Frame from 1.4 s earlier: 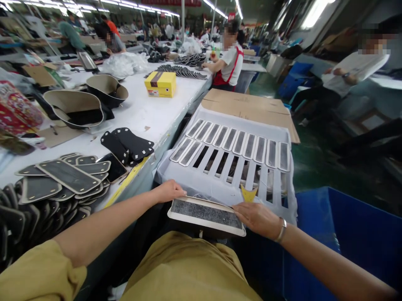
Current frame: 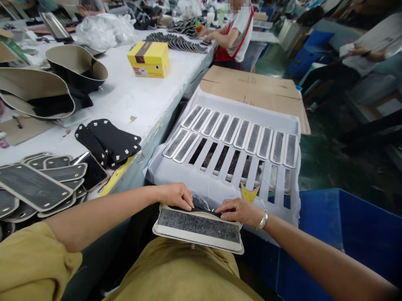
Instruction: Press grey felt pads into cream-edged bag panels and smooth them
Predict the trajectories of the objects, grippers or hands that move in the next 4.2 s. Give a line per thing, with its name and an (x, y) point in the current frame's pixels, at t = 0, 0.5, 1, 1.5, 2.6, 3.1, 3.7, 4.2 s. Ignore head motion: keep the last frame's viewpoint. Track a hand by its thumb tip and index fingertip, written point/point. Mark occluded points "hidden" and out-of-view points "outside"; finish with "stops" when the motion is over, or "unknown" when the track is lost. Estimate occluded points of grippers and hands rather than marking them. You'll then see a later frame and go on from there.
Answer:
black cream-edged bag with grey felt base pad: (199, 227) (198, 228) (198, 229) (199, 227) (197, 228) (199, 226) (201, 221) (199, 218)
left hand: (190, 211)/(194, 210) (196, 213)/(199, 215) (197, 210)/(198, 214) (174, 207)/(177, 209) (187, 243)/(191, 239) (168, 242)/(177, 240) (165, 234)/(174, 230) (165, 227)/(173, 226)
right hand: (221, 217)/(215, 213) (212, 216)/(207, 213) (201, 212)/(201, 213) (228, 222)/(221, 215) (236, 255)/(231, 250) (237, 253)/(230, 252) (235, 252)/(229, 247) (234, 245)/(230, 242)

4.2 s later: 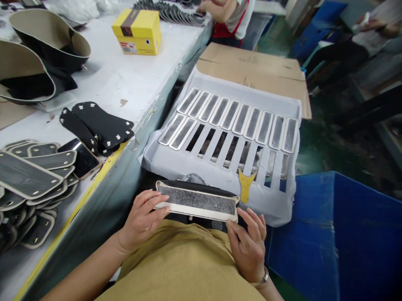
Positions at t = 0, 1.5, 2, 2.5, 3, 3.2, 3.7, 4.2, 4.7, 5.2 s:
black cream-edged bag with grey felt base pad: (197, 201) (198, 211) (197, 212) (194, 210) (192, 209) (193, 209) (195, 210) (194, 206) (195, 214) (190, 210)
left hand: (163, 212)/(171, 210) (166, 213)/(163, 193) (191, 222)/(189, 223) (192, 232)/(201, 223) (187, 239)/(197, 225) (176, 237)/(186, 223) (166, 226)/(174, 219) (171, 223)/(180, 216) (166, 223)/(172, 216) (156, 199)/(160, 189)

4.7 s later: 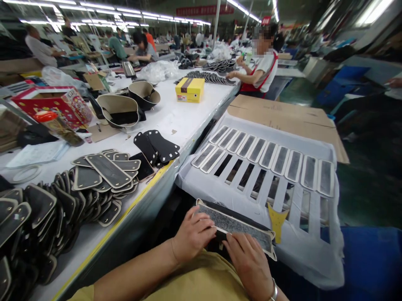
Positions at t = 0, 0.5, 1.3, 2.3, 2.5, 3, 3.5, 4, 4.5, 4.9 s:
black cream-edged bag with grey felt base pad: (234, 228) (229, 224) (232, 226) (228, 229) (227, 227) (227, 228) (225, 226) (228, 224) stops
yellow Y-shaped scraper tool: (277, 222) (277, 222) (278, 219) (279, 218) (282, 215) (289, 258) (288, 249) (285, 246) stops
left hand: (208, 231)/(213, 225) (198, 209)/(198, 202) (262, 263)/(264, 224) (259, 264)/(282, 246) (260, 263)/(281, 246) (262, 258)/(269, 232) (263, 258)/(263, 235) (265, 256)/(272, 222) (265, 252)/(275, 215) (264, 253)/(270, 215)
right hand: (229, 242)/(226, 236) (242, 254)/(236, 249) (276, 223)/(280, 225) (277, 219)/(281, 220) (279, 223)/(285, 221) (295, 246)/(291, 260) (283, 228)/(283, 243) (283, 227)/(283, 240) (280, 223)/(282, 236) (279, 223)/(281, 236)

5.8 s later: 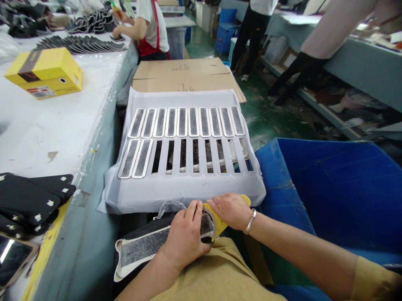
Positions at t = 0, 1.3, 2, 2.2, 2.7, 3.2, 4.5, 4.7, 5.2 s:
black cream-edged bag with grey felt base pad: (163, 242) (159, 251) (160, 255) (159, 254) (165, 250) (171, 244) (166, 252) (166, 257) (168, 243)
yellow Y-shaped scraper tool: (221, 217) (165, 226) (134, 235) (130, 234) (130, 233) (132, 232) (245, 221) (239, 225) (228, 207)
left hand: (205, 238)/(203, 204) (74, 260)/(108, 231) (86, 255)/(126, 233) (83, 252)/(126, 230) (94, 251)/(125, 236) (102, 257)/(124, 242) (115, 253)/(126, 229) (171, 281)/(159, 226) (204, 257)/(195, 215)
right hand: (209, 202)/(216, 208) (147, 214)/(167, 217) (108, 233)/(131, 226) (103, 236)/(126, 226) (102, 242)/(124, 229) (102, 248)/(122, 232) (236, 190)/(227, 203) (235, 206)/(228, 216) unknown

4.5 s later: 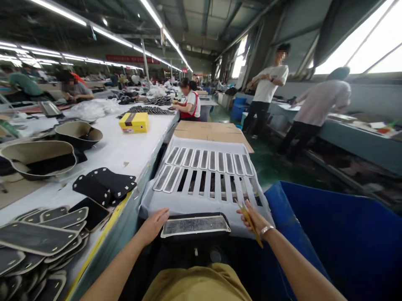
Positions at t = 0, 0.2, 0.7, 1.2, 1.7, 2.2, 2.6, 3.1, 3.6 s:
black cream-edged bag with grey felt base pad: (195, 227) (196, 229) (195, 227) (194, 227) (197, 225) (195, 228) (195, 228) (188, 217) (171, 223)
yellow Y-shaped scraper tool: (249, 222) (245, 228) (237, 209) (230, 189) (222, 201) (236, 209) (236, 224) (217, 243) (202, 237)
left hand: (170, 214)/(170, 209) (200, 241)/(193, 211) (219, 243)/(215, 213) (220, 240)/(218, 214) (222, 239)/(219, 212) (209, 246)/(209, 213) (200, 243)/(211, 221) (194, 221)/(197, 224) (181, 215)/(166, 199)
right hand: (243, 199)/(237, 210) (242, 212)/(237, 221) unknown

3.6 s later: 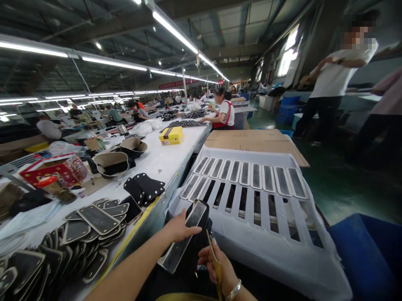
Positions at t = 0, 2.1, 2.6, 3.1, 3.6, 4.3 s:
black cream-edged bag with grey felt base pad: (185, 237) (190, 252) (190, 251) (189, 251) (186, 250) (184, 247)
yellow Y-shaped scraper tool: (216, 265) (205, 239) (214, 238) (224, 238) (234, 259) (231, 254)
left hand: (196, 231)/(184, 210) (211, 272)/(217, 246) (215, 269)/(218, 236) (217, 271)/(218, 241) (215, 271)/(219, 238) (216, 265)/(219, 228)
right hand: (213, 238)/(199, 255) (199, 230)/(200, 232) unknown

